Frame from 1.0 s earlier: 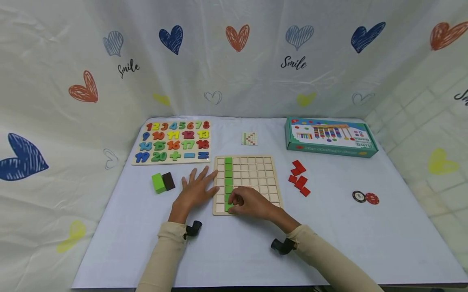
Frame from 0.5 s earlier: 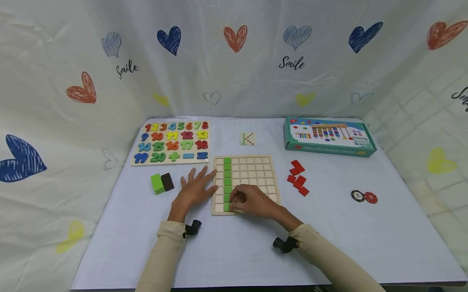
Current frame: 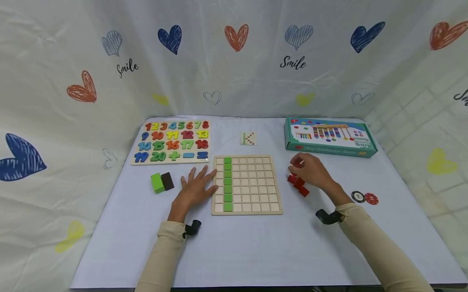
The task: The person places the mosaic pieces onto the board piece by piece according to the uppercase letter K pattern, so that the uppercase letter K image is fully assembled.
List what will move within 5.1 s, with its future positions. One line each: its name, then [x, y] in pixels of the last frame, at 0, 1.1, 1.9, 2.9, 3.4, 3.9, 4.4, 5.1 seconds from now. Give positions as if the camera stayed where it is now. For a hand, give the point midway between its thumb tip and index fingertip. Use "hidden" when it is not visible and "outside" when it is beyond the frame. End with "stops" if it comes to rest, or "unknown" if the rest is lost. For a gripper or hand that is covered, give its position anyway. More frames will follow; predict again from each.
red square tile: [296, 162] [295, 163] [259, 159] stops
right hand: [296, 166] [304, 163] [267, 157] [269, 156] [290, 163] [311, 170] stops

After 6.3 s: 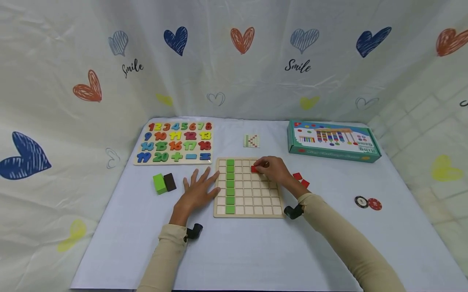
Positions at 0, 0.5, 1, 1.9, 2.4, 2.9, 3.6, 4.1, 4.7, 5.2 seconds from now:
red square tile: [298, 176] [298, 176] [298, 177] [299, 178] [301, 177] [303, 178] [271, 170] [247, 176] stops
right hand: [262, 168] [262, 168] [291, 169] [306, 179] [306, 179] [307, 179] [279, 169] [254, 175] [253, 177] [280, 172]

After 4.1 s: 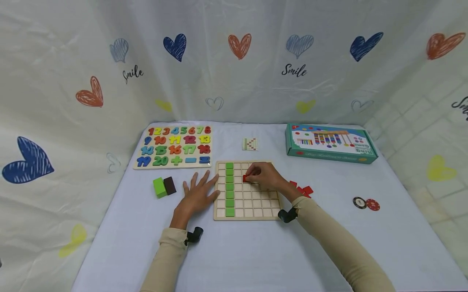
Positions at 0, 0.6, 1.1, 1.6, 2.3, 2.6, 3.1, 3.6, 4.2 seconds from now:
red square tile: [293, 184] [293, 184] [293, 184] [293, 184] [293, 183] [293, 183] [294, 182] [273, 178] [238, 186]
right hand: [252, 177] [252, 179] [279, 174] [300, 183] [301, 183] [301, 183] [301, 183] [281, 178] [245, 186]

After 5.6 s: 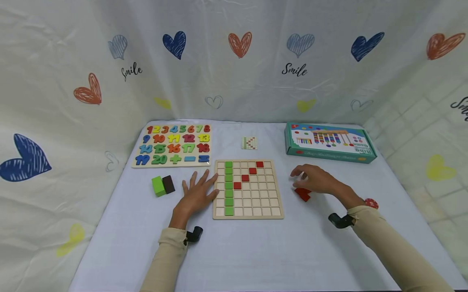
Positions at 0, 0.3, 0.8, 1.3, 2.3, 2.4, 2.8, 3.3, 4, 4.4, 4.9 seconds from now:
red square tile: [307, 189] [307, 189] [308, 189] [309, 188] [273, 183] [263, 185] [248, 190] stops
right hand: [299, 182] [312, 190] [315, 191] [314, 191] [282, 182] [272, 185] [255, 189] [253, 193] [255, 193] [279, 182] [306, 188]

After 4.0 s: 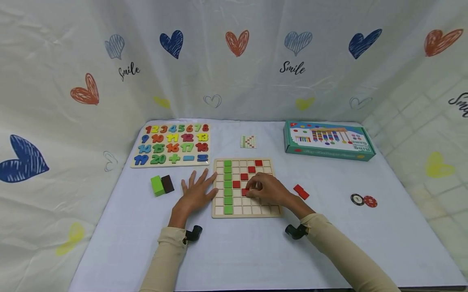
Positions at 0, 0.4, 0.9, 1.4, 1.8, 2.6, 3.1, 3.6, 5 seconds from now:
red square tile: [298, 189] [299, 189] [299, 189] [302, 187] [304, 183] [292, 182] [257, 198] stops
right hand: [253, 192] [277, 181] [305, 186] [311, 187] [310, 184] [299, 181] [264, 197] [260, 201] [270, 193]

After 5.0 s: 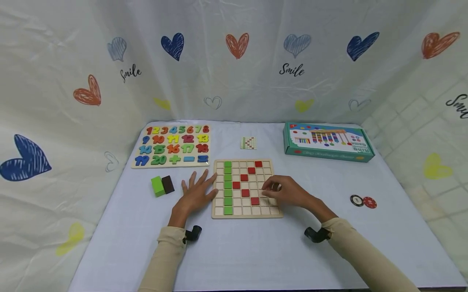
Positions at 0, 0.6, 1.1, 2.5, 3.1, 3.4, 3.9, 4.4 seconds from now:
red square tile: hidden [303, 195] [303, 194] [268, 203] [264, 209] stops
right hand: [270, 193] [313, 197] [312, 197] [276, 201] [270, 211] [271, 213] [269, 212] [269, 207]

